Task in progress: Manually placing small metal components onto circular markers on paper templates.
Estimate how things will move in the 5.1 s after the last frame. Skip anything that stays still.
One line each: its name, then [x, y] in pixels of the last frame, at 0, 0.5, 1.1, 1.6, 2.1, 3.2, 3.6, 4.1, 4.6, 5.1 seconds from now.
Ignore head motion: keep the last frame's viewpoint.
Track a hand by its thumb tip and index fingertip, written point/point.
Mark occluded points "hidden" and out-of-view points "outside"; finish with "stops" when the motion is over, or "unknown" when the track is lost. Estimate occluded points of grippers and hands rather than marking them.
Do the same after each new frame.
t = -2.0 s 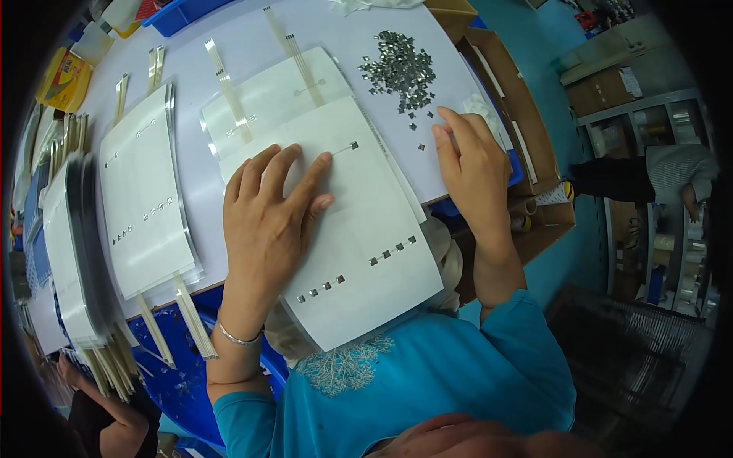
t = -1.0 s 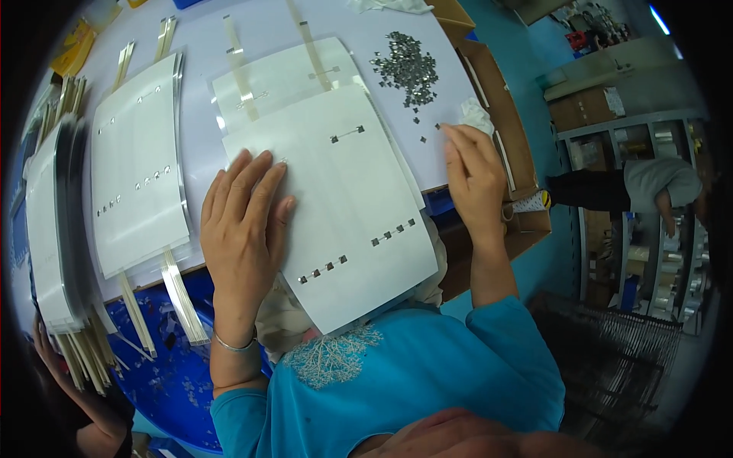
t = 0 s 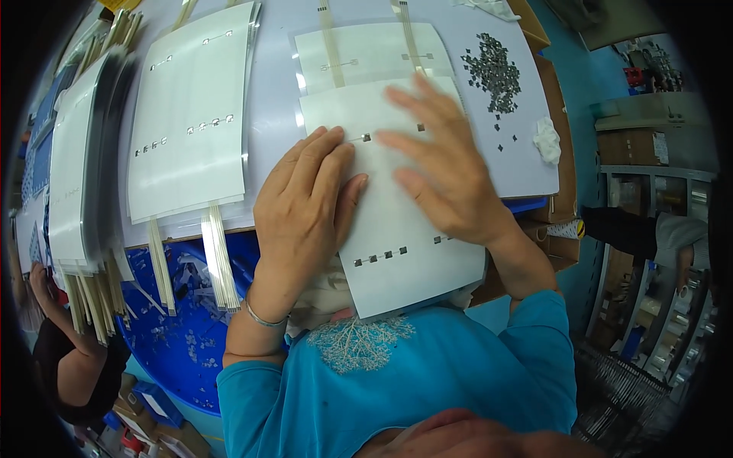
small square metal dome: [514, 137] [514, 137] [514, 160] [447, 148] [347, 140] hidden hidden [343, 138] stops
left hand: [357, 175]/[345, 147] [360, 178]/[360, 134] [362, 174]/[358, 129] [346, 190]/[341, 146] [358, 194]/[343, 168] [343, 182]/[339, 135] [338, 184]/[336, 141] [333, 176]/[327, 140] [355, 179]/[365, 130] [338, 149]/[341, 111]
right hand: [404, 164]/[385, 131] [509, 151]/[514, 137] [513, 156]/[512, 151] [508, 170]/[509, 156] [390, 169]/[360, 134] [405, 170]/[387, 142] [396, 168]/[378, 138] [395, 150]/[375, 130] [433, 174]/[422, 156] [483, 256]/[485, 263]

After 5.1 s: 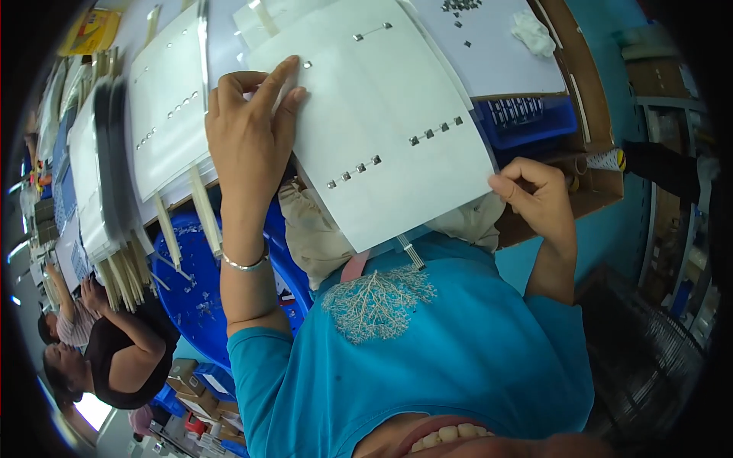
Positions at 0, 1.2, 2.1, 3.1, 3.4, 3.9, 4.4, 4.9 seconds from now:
white circuit template sheet: [369, 109] [175, 105] stops
small square metal dome: hidden hidden hidden [334, 104] [319, 112] [321, 116] [335, 115] [333, 105]
left hand: [302, 93]/[294, 59] [134, 175]/[122, 159] [244, 177]/[219, 137] [348, 156]/[298, 118] [350, 153]/[303, 136] stops
right hand: [491, 179]/[496, 188] [455, 177]/[456, 168] [538, 67]/[547, 49] [367, 128]/[336, 100] [356, 129]/[326, 102] [345, 124]/[323, 105] [355, 116]/[343, 103] [368, 128]/[336, 103]

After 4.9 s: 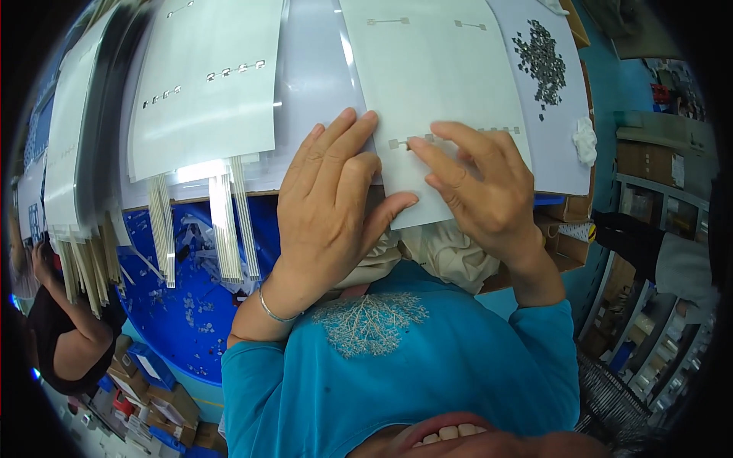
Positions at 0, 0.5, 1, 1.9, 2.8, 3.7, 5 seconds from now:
small square metal dome: [409, 145] [385, 145] [387, 145] stops
small square metal dome: [542, 117] [542, 117] [540, 123] [536, 132] [405, 140] stops
small square metal dome: [538, 116] [538, 116] [538, 116] [538, 116] [538, 116] [536, 128] [479, 133]
left hand: [410, 195]/[371, 165] [405, 195]/[367, 167] [392, 195]/[388, 137] [381, 192]/[374, 134] [398, 194]/[379, 129] [397, 194]/[393, 132] [409, 183]/[401, 120]
right hand: [427, 178]/[414, 145] [408, 186]/[389, 150] [532, 142]/[542, 134] [537, 147]/[540, 133] [435, 164]/[428, 131] [540, 138]/[541, 126] [484, 158]/[484, 132]

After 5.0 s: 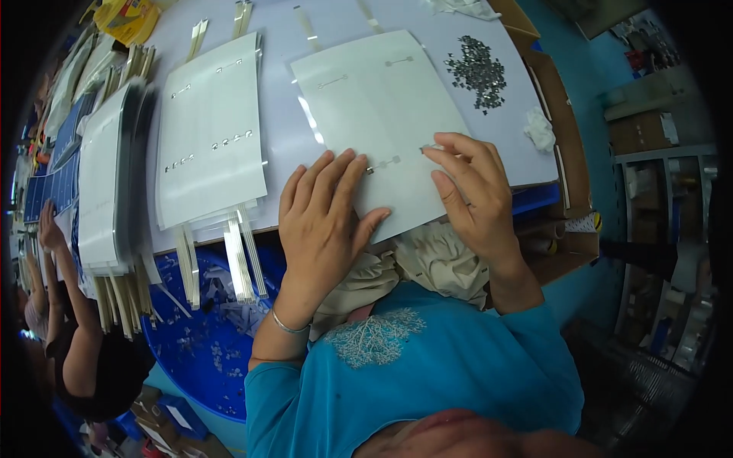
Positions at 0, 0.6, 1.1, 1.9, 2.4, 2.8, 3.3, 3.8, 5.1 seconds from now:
small square metal dome: [421, 150] [376, 162] [384, 166] stops
left hand: [381, 207]/[360, 156] [382, 211]/[354, 155] [383, 214]/[354, 155] [389, 212]/[376, 159] [384, 212]/[380, 163] [393, 208]/[375, 152] [392, 209]/[371, 149] [395, 210]/[370, 165] [354, 221]/[348, 180]
right hand: [436, 171]/[429, 149] [390, 188]/[382, 162] [413, 194]/[408, 171] [485, 118]/[487, 111] [494, 140]/[491, 127] [492, 147]/[492, 130] [494, 157]/[495, 139] [415, 185]/[404, 160] [423, 168]/[419, 152]

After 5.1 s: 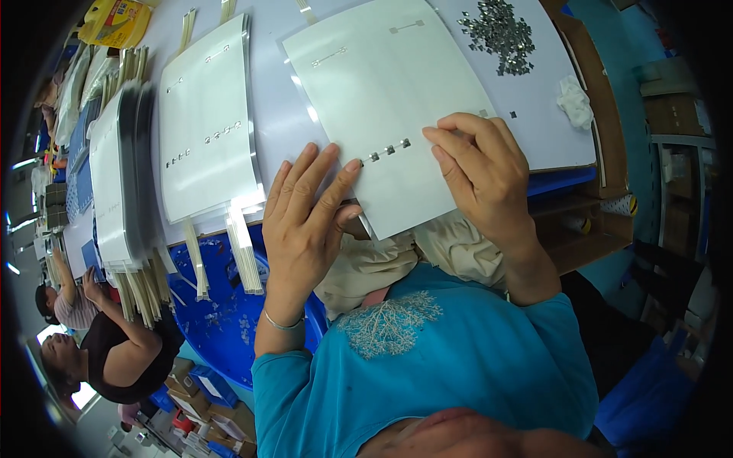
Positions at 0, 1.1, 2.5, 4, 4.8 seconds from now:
small square metal dome: [513, 114] [457, 117] [441, 134] [446, 139] [446, 139]
left hand: [362, 208]/[354, 163] [396, 187]/[365, 153] [398, 182]/[366, 157] [405, 199]/[393, 145] [408, 204]/[372, 126]
right hand: [438, 149]/[432, 131] [473, 141]/[468, 112] [450, 164]/[448, 131] [456, 158]/[451, 129] [420, 187]/[409, 147]

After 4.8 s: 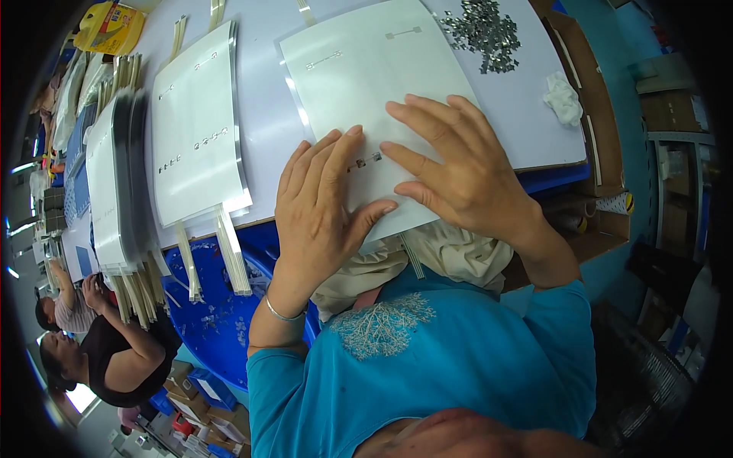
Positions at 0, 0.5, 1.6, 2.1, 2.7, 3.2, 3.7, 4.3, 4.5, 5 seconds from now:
small square metal dome: hidden hidden hidden hidden [499, 122] [500, 120] [500, 121] [466, 131] [451, 136] [445, 139]
left hand: [396, 204]/[358, 127] [393, 209]/[358, 138] [357, 210]/[348, 170] [360, 192]/[355, 157] [422, 202]/[425, 144] [423, 195]/[423, 137] [421, 196]/[426, 144] [429, 193]/[423, 136] stops
right hand: [408, 187]/[396, 147] [416, 179]/[412, 149] [453, 163]/[453, 138] [493, 118]/[499, 98] [512, 133]/[509, 117] [549, 136]/[553, 120] [506, 136]/[504, 117] [510, 147]/[511, 122] [463, 162]/[457, 133] [502, 151]/[500, 121]

